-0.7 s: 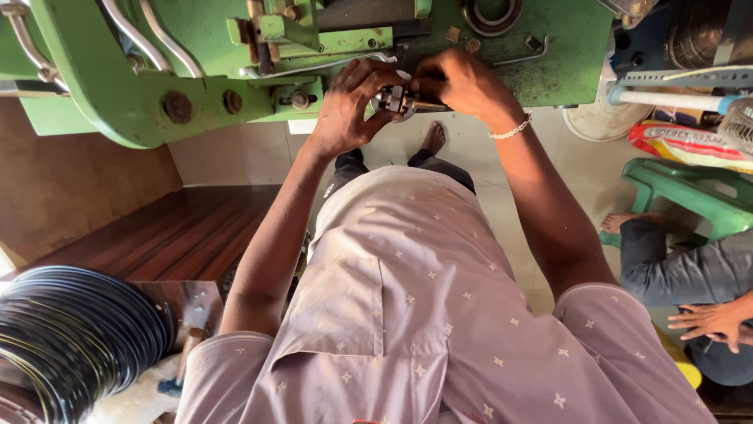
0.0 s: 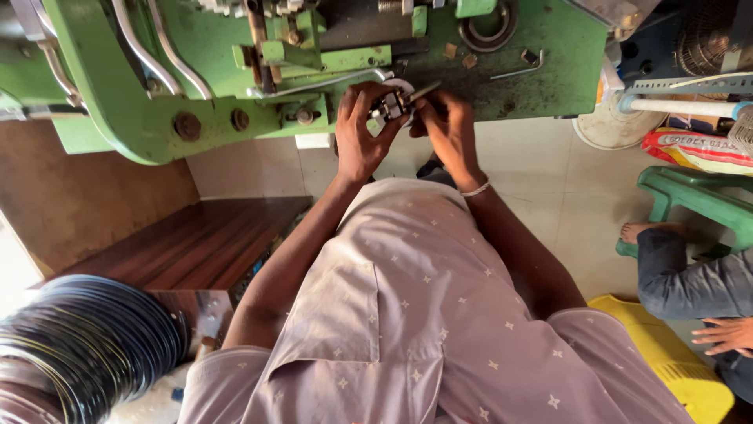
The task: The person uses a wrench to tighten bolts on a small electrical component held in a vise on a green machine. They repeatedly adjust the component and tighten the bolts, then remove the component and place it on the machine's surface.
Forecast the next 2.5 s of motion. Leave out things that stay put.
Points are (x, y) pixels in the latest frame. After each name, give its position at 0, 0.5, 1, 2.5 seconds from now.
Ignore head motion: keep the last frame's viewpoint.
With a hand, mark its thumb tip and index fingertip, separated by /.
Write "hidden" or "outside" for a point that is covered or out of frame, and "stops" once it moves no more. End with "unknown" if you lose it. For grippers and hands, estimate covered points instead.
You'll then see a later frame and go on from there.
round metal component with protruding rod: (394, 104) (421, 104) (439, 90) (439, 90)
left hand: (405, 116)/(390, 90) (417, 130)/(383, 84) (440, 134)/(444, 130) (381, 118)/(383, 117)
right hand: (421, 102)/(415, 108) (441, 113)/(437, 111) (655, 237)/(637, 224) (566, 27)/(575, 23)

